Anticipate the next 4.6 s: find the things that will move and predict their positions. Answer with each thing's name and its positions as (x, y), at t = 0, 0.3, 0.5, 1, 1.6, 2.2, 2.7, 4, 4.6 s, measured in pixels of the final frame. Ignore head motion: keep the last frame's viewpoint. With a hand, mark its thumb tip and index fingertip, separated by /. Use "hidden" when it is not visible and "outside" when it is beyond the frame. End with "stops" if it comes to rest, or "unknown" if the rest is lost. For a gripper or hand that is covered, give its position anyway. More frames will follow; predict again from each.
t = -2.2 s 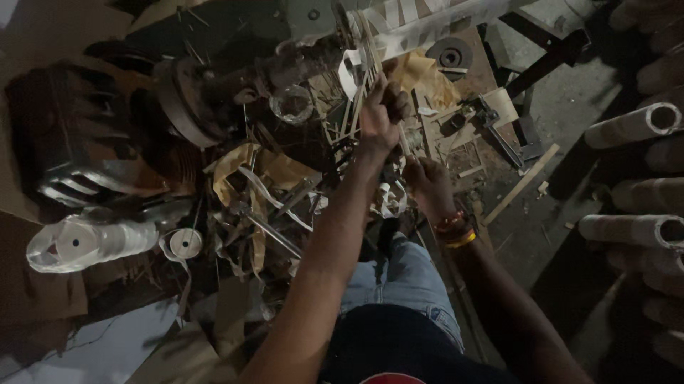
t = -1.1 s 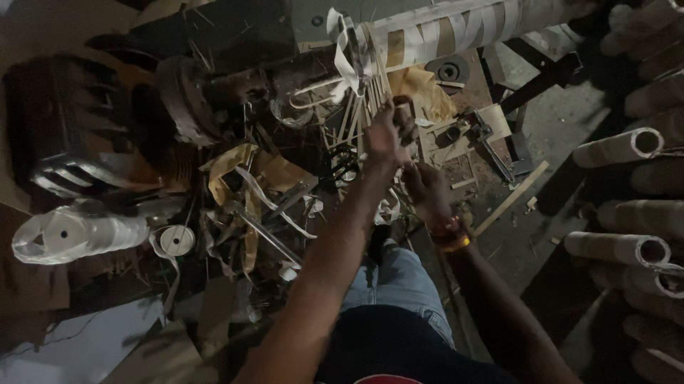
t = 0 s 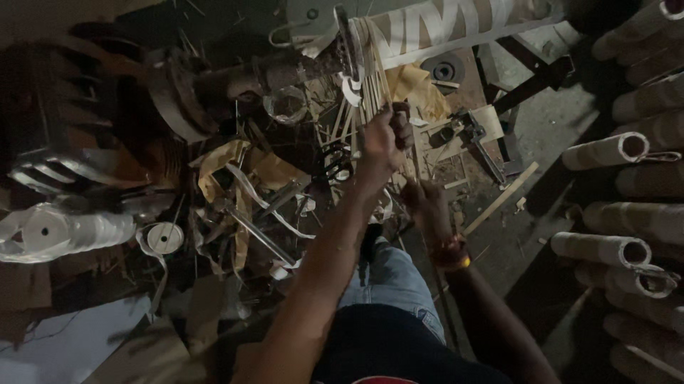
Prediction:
long thin cane strip: (409, 149) (404, 149) (402, 132) (410, 142) (412, 145) (411, 152) (406, 141) (428, 181) (428, 181)
left hand: (388, 108)/(402, 111) (388, 93)/(401, 93) (384, 103)/(412, 109) (397, 81)/(412, 80) (401, 111)/(418, 112) (392, 79)/(410, 81) (394, 112)/(412, 118) unknown
right hand: (412, 177)/(405, 196) (407, 171)/(404, 190) (409, 162)/(400, 181) (415, 169)/(414, 191) (421, 193)/(418, 212) (415, 168)/(411, 188) (410, 160)/(405, 178) (392, 196)/(406, 194) (391, 184)/(400, 183)

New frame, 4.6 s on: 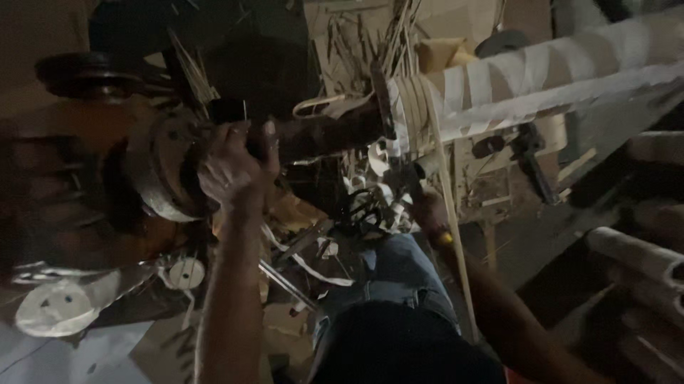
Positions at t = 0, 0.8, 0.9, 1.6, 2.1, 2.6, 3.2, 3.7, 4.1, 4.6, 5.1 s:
long thin cane strip: (446, 192) (446, 192) (446, 192) (446, 192) (446, 192) (434, 187) (437, 159) (418, 166) (419, 155) (441, 167) (448, 154)
flat slotted metal bar: hidden (519, 95) (532, 95) (497, 100) (556, 104) (587, 329) (544, 322) (550, 282) (544, 247) (504, 125) (472, 139)
tape-wrapped tube on spindle: (529, 83) (553, 70) (555, 68) (568, 70) (562, 77) (548, 112) stops
left hand: (269, 123)/(248, 127) (275, 127)/(250, 123) (276, 130)/(249, 124) (274, 126)/(252, 129) (268, 128)/(240, 119) (358, 313)/(388, 265) (451, 240)/(458, 237) (445, 252)/(462, 261) (450, 230)/(463, 233) (455, 280)/(480, 282) (475, 299)/(490, 307)
right hand: (414, 203)/(424, 199) (540, 153)/(532, 156) (544, 148)/(552, 121) (549, 133)/(531, 123) (582, 169)/(560, 141) outside/(583, 355) (545, 381)/(553, 340) (539, 336)/(539, 307) (538, 294)/(532, 274) (499, 174)/(504, 144) (504, 181)/(501, 147)

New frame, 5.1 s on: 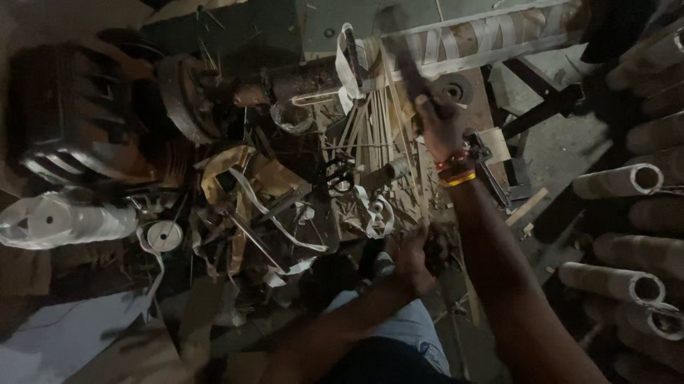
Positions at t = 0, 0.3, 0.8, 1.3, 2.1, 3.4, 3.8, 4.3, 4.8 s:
long thin cane strip: (413, 165) (412, 165) (410, 160) (412, 158) (414, 159) (417, 169) (412, 169) (416, 170) (407, 183)
flat slotted metal bar: (406, 66) (425, 62) (435, 63) (432, 64) (405, 68) (444, 66) (423, 73) (444, 170) (444, 161)
left hand: (423, 219)/(437, 227) (422, 218)/(430, 231) (413, 193)/(427, 213) (409, 180)/(419, 202) (409, 170)/(424, 185) (418, 204)/(430, 228) (413, 194)/(424, 216) (427, 213)/(439, 225) (429, 226)/(435, 237)
right hand: (430, 94)/(428, 79) (436, 98)/(438, 79) (444, 106)/(448, 91) (441, 106)/(444, 88) (439, 107)/(441, 83) (449, 107)/(459, 89) (431, 110)/(425, 107) (444, 217)/(449, 208) (431, 226)/(431, 215)

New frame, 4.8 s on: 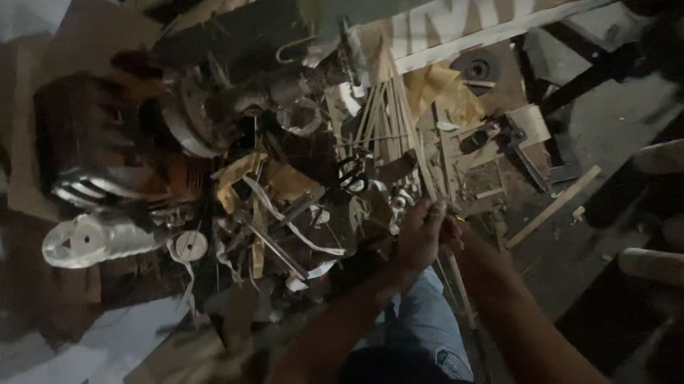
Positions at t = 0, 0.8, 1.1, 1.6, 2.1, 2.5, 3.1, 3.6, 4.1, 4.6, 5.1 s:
long thin cane strip: (421, 165) (422, 159) (421, 163) (420, 166) (419, 157) (423, 164) (426, 153) (429, 127) (426, 113) stops
flat slotted metal bar: (459, 141) (457, 124) (485, 75) (412, 64) hidden hidden hidden hidden hidden hidden hidden
left hand: (443, 204)/(450, 214) (442, 209)/(453, 215) (442, 209)/(451, 218) (438, 208)/(450, 215) (440, 206)/(447, 215) (438, 206)/(435, 215) (437, 172)/(434, 177) (436, 132)/(438, 145) (427, 115)/(441, 129) (424, 112)/(441, 125) (421, 113)/(441, 129)
right hand: (451, 210)/(451, 199) (468, 165)/(459, 147) (464, 134)/(471, 117) (431, 107)/(429, 100) (410, 187)/(407, 191) (449, 210)/(441, 217) (441, 208)/(438, 217) (441, 168)/(434, 183) (435, 149)/(428, 167) (433, 142)/(424, 158) (430, 139)/(425, 160)

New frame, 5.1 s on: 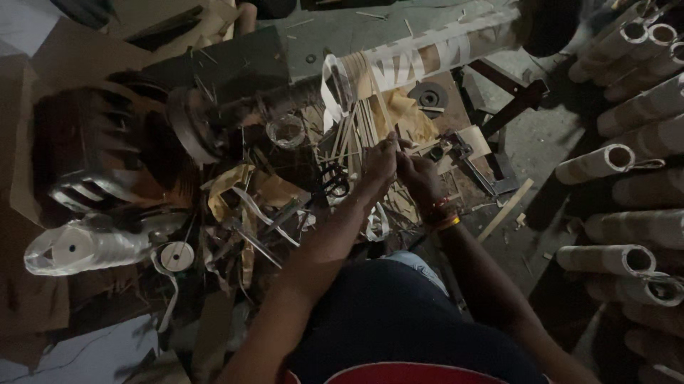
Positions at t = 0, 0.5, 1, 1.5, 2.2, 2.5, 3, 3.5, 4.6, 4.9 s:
long thin cane strip: (392, 130) (395, 133) (399, 140) (397, 142) (398, 141) (394, 138) (404, 143) (402, 135) (419, 156) (419, 156)
tape-wrapped tube on spindle: (430, 53) (430, 53) (430, 53) (430, 53) (430, 53) (430, 53) (430, 53) (430, 53) (431, 92) (437, 73)
left hand: (392, 134)/(409, 146) (392, 136)/(411, 147) (399, 142)/(416, 156) (397, 147)/(413, 158) (399, 147)/(416, 160) (396, 141)/(415, 153) (399, 132)/(413, 141) (297, 92)/(287, 85) (294, 111)/(280, 116) (300, 106)/(287, 118)
right hand: (401, 154)/(399, 173) (405, 161)/(403, 181) (410, 168)/(407, 187) (407, 167)/(406, 188) (410, 167)/(407, 184) (409, 163)/(405, 183) (411, 154)/(407, 178) (403, 132)/(405, 156) (405, 195)/(408, 201) (382, 204)/(390, 206)

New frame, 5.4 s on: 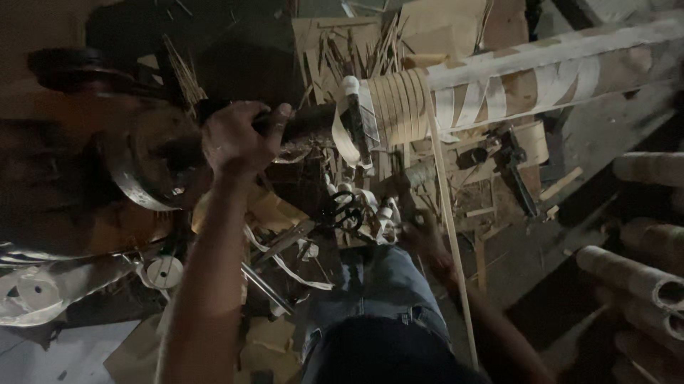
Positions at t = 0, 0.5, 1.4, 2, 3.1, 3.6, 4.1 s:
flat slotted metal bar: hidden (476, 165) (483, 99) (496, 91) (479, 92) (523, 152) (566, 172)
tape-wrapped tube on spindle: (513, 81) (519, 78) (528, 84) (517, 88) (472, 56) hidden hidden
left hand: (289, 109)/(263, 108) (285, 108)/(264, 113) (290, 116)/(261, 114) (290, 124)/(264, 107) (266, 100)/(247, 79) unknown
right hand: (409, 225)/(412, 215) (473, 205)/(474, 192) (471, 168)/(462, 154) (528, 141)/(518, 98) (519, 105)/(515, 103) (518, 139)/(521, 137) (492, 184)/(501, 179)

